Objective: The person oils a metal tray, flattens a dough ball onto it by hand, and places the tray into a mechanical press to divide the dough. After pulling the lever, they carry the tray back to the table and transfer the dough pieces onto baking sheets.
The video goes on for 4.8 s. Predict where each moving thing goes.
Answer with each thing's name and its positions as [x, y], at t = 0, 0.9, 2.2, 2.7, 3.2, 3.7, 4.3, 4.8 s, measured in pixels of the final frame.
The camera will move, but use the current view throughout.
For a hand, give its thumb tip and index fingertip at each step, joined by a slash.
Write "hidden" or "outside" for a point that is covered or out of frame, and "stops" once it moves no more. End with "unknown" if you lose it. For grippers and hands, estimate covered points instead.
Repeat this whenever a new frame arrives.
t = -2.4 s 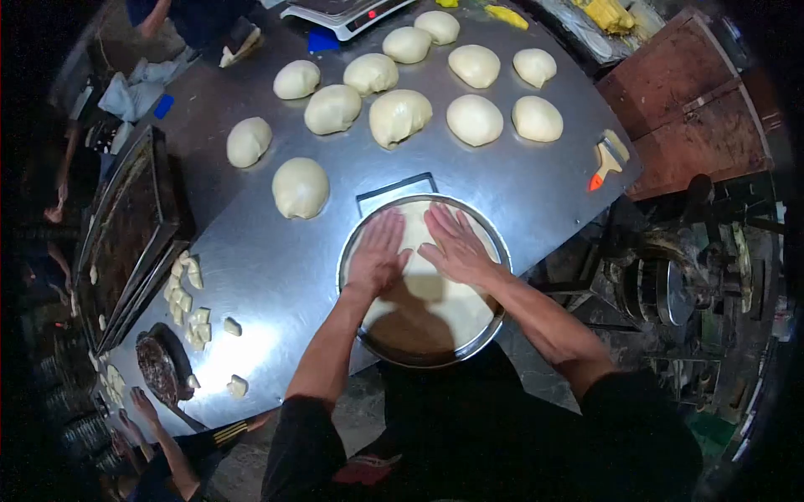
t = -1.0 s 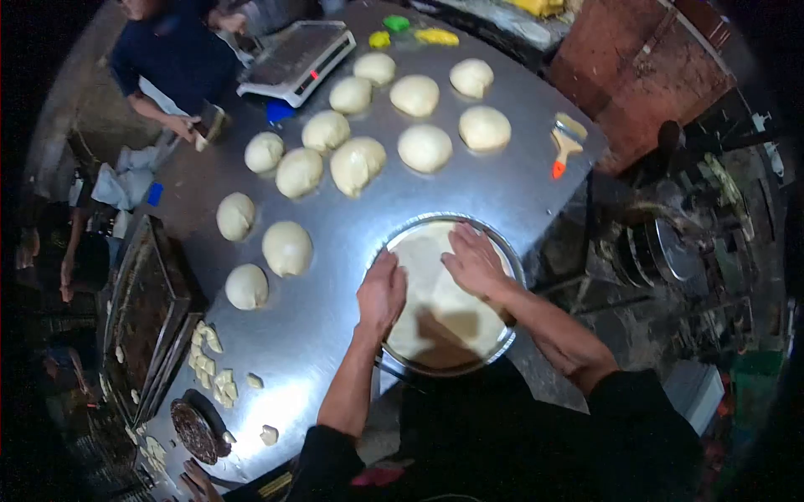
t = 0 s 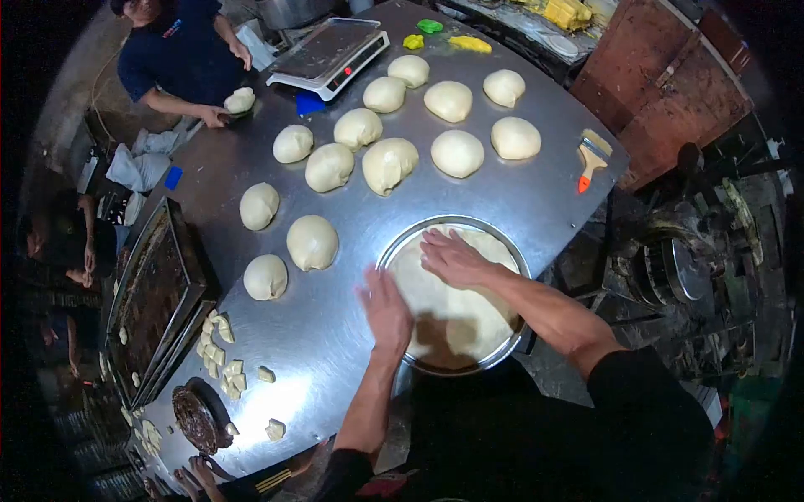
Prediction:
round metal tray with handle: [452, 295] [454, 297] [448, 296] [457, 291] [462, 287] [463, 285] [460, 276] [477, 314]
flattened round of dough: [452, 297] [454, 300] [447, 298] [456, 294] [461, 289] [464, 286] [462, 277] [473, 316]
left hand: [391, 295]/[375, 274] [383, 279]/[378, 259] [381, 263]/[380, 248] [384, 268]/[371, 248] [392, 290]/[370, 269] [441, 264]/[423, 235] [379, 301]/[371, 285] [421, 387]/[415, 374]
right hand: [428, 271]/[428, 245] [410, 277]/[412, 262] [419, 260]/[424, 233] [400, 280]/[401, 253] [431, 263]/[431, 233] [501, 232]/[495, 220] [457, 275]/[453, 244] [538, 317]/[531, 313]

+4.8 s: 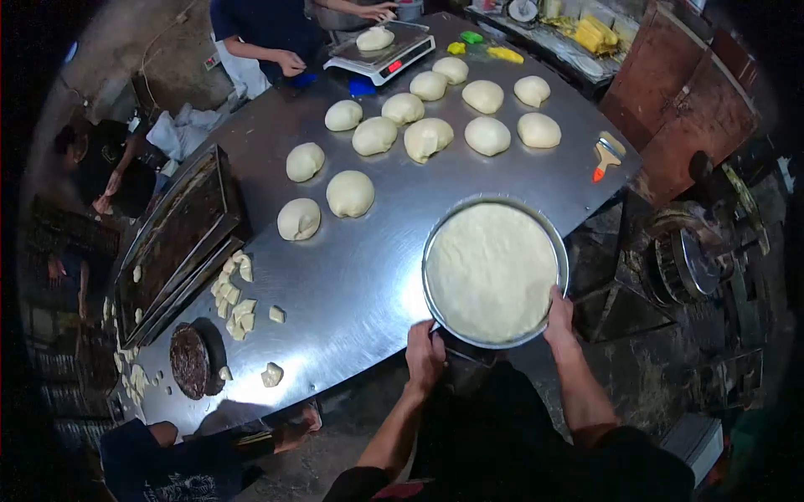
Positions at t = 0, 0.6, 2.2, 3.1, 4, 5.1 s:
round metal tray with handle: [495, 271] [619, 327] hidden hidden hidden hidden
flattened round of dough: [491, 272] [618, 327] hidden hidden hidden hidden
left hand: [434, 334]/[430, 319] [572, 359]/[579, 334] [704, 389]/[705, 383] [770, 247]/[779, 236] [685, 388]/[687, 385] unknown
right hand: [552, 284]/[545, 285] [641, 359]/[630, 357] [678, 407]/[682, 403] [688, 423]/[689, 428] [668, 407]/[673, 408] [668, 311]/[657, 315]

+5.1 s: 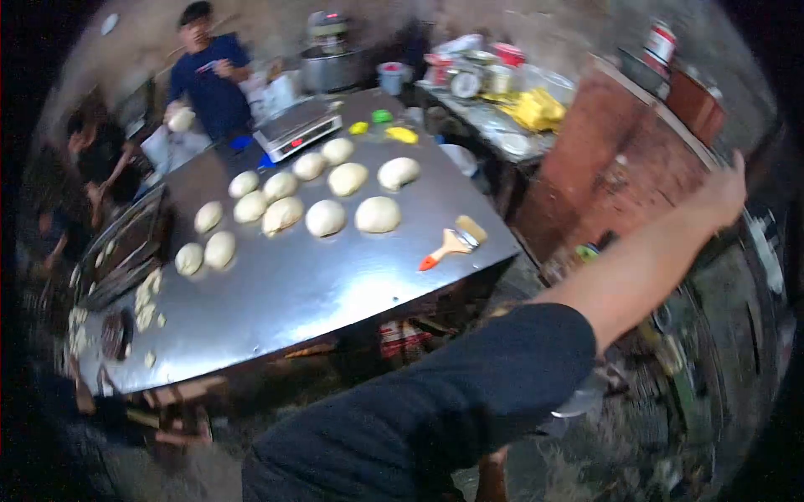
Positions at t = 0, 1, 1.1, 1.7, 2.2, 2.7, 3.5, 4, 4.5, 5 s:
round metal tray with handle: hidden [494, 442] [487, 445] [313, 468] outside hidden hidden hidden hidden hidden
flattened round of dough: hidden [495, 444] [487, 447] [313, 471] outside hidden hidden hidden hidden hidden
left hand: [732, 198]/[730, 154] [457, 413]/[457, 415] [441, 422]/[445, 423] [254, 478]/[270, 473] outside unknown
right hand: [510, 423]/[490, 425] [552, 420]/[528, 426] [546, 417]/[521, 423] [386, 449]/[373, 443] [193, 464]/[206, 470] [137, 497]/outside [100, 458]/[106, 465] unknown

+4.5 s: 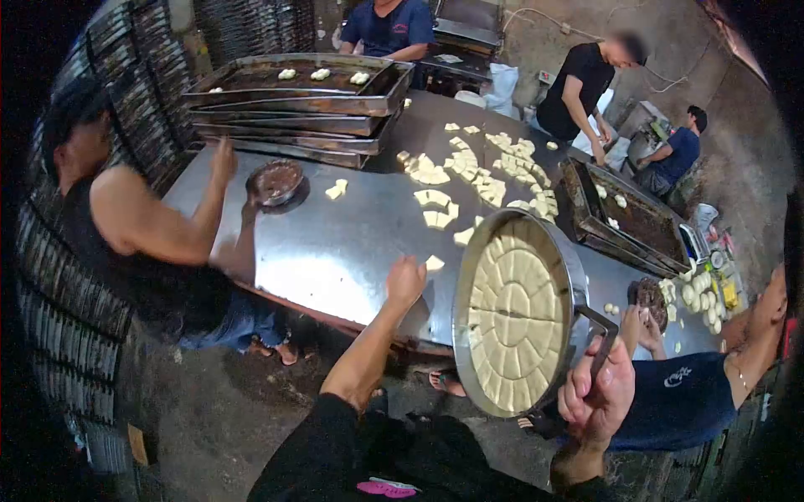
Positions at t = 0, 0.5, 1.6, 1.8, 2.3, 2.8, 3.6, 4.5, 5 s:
round metal tray with handle: [519, 312] [545, 284] [557, 255] [556, 251] [556, 256] [552, 250] [431, 212] [418, 248] [420, 242]
flattened round of dough: [515, 316] [546, 285] [555, 256] [554, 252] [554, 258] [549, 251] hidden hidden hidden
small cut dough piece: [433, 264] [356, 237] hidden hidden hidden hidden hidden hidden hidden
curved strip of cut dough: [432, 197] [432, 197] [350, 183] [334, 179] stops
wedge of cut dough: [437, 218] [437, 218] [437, 218] [437, 218] [370, 210] [335, 204] stops
wedge of cut dough: [462, 236] [462, 236] [462, 236] [462, 236] [462, 236] [466, 231] [356, 205] stops
left hand: [421, 268]/[414, 264] [361, 231]/[354, 230] [359, 177]/[353, 178] [396, 189]/[390, 185] [375, 192]/[368, 192] [472, 229]/[466, 226] [399, 232]/[405, 227] [379, 264]/[382, 261] [395, 295]/[389, 274]
right hand: [604, 379]/[594, 352] [617, 323]/[608, 316] [615, 296]/[613, 294] [615, 287]/[609, 292] [614, 296]/[611, 291] [608, 286]/[602, 285] [412, 271]/[419, 262] [391, 321]/[390, 312] [391, 319]/[387, 308]

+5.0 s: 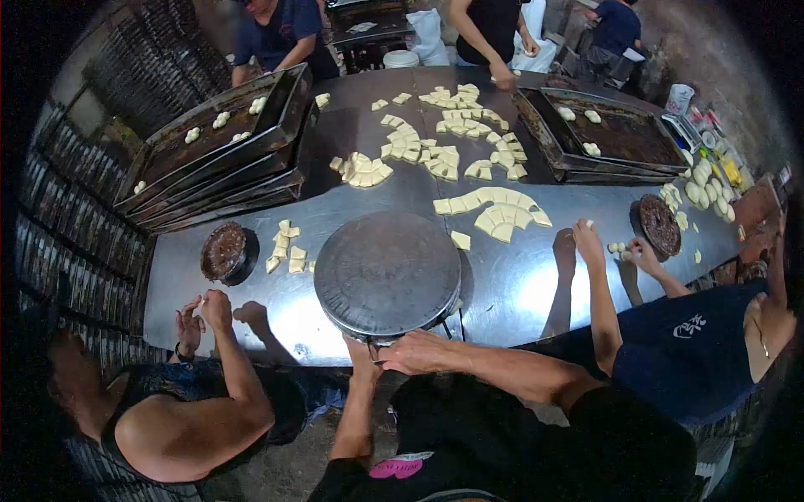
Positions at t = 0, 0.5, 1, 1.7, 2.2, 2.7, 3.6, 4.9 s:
round metal tray with handle: [387, 276] [391, 274] [383, 267] [366, 234] [338, 212] [340, 208] [332, 174] [438, 125]
left hand: [385, 337]/[372, 317] [387, 328]/[382, 314] [393, 265]/[382, 252] [383, 230]/[372, 218] [329, 225]/[328, 215] [314, 216]/[323, 209] [300, 206]/[308, 197] [428, 195]/[426, 177]
right hand: [389, 367]/[382, 357] [391, 366]/[392, 355] [386, 353]/[386, 344] [357, 295]/[357, 274] [352, 242]/[357, 224] [349, 230]/[358, 215] [374, 193]/[382, 179] [491, 126]/[491, 139]

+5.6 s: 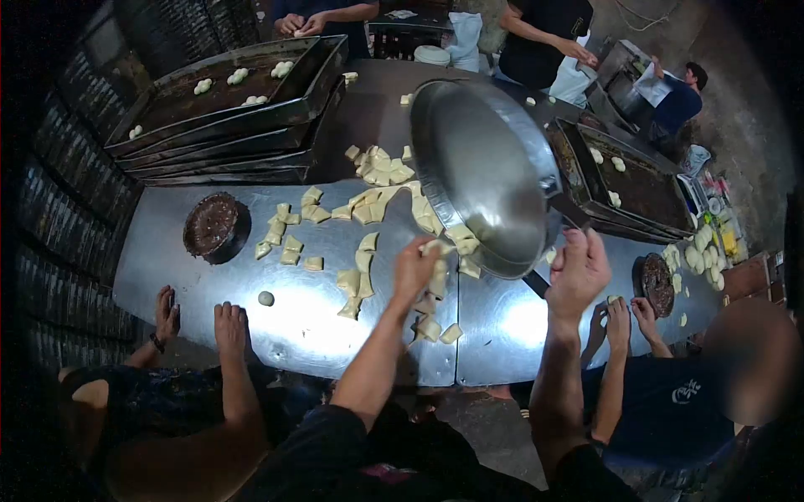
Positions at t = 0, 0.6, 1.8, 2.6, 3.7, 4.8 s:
round metal tray with handle: [485, 176] [462, 202] [472, 267] [505, 372] [668, 495] [699, 313]
left hand: [443, 248]/[433, 240] [457, 264]/[458, 243] [404, 305]/[401, 301] [322, 294]/[313, 280] [664, 458]/[656, 472] [698, 313]/[696, 304]
right hand: [571, 229]/[565, 225] [546, 253]/[548, 247] [571, 339]/[573, 317] [593, 485]/[596, 466] unknown

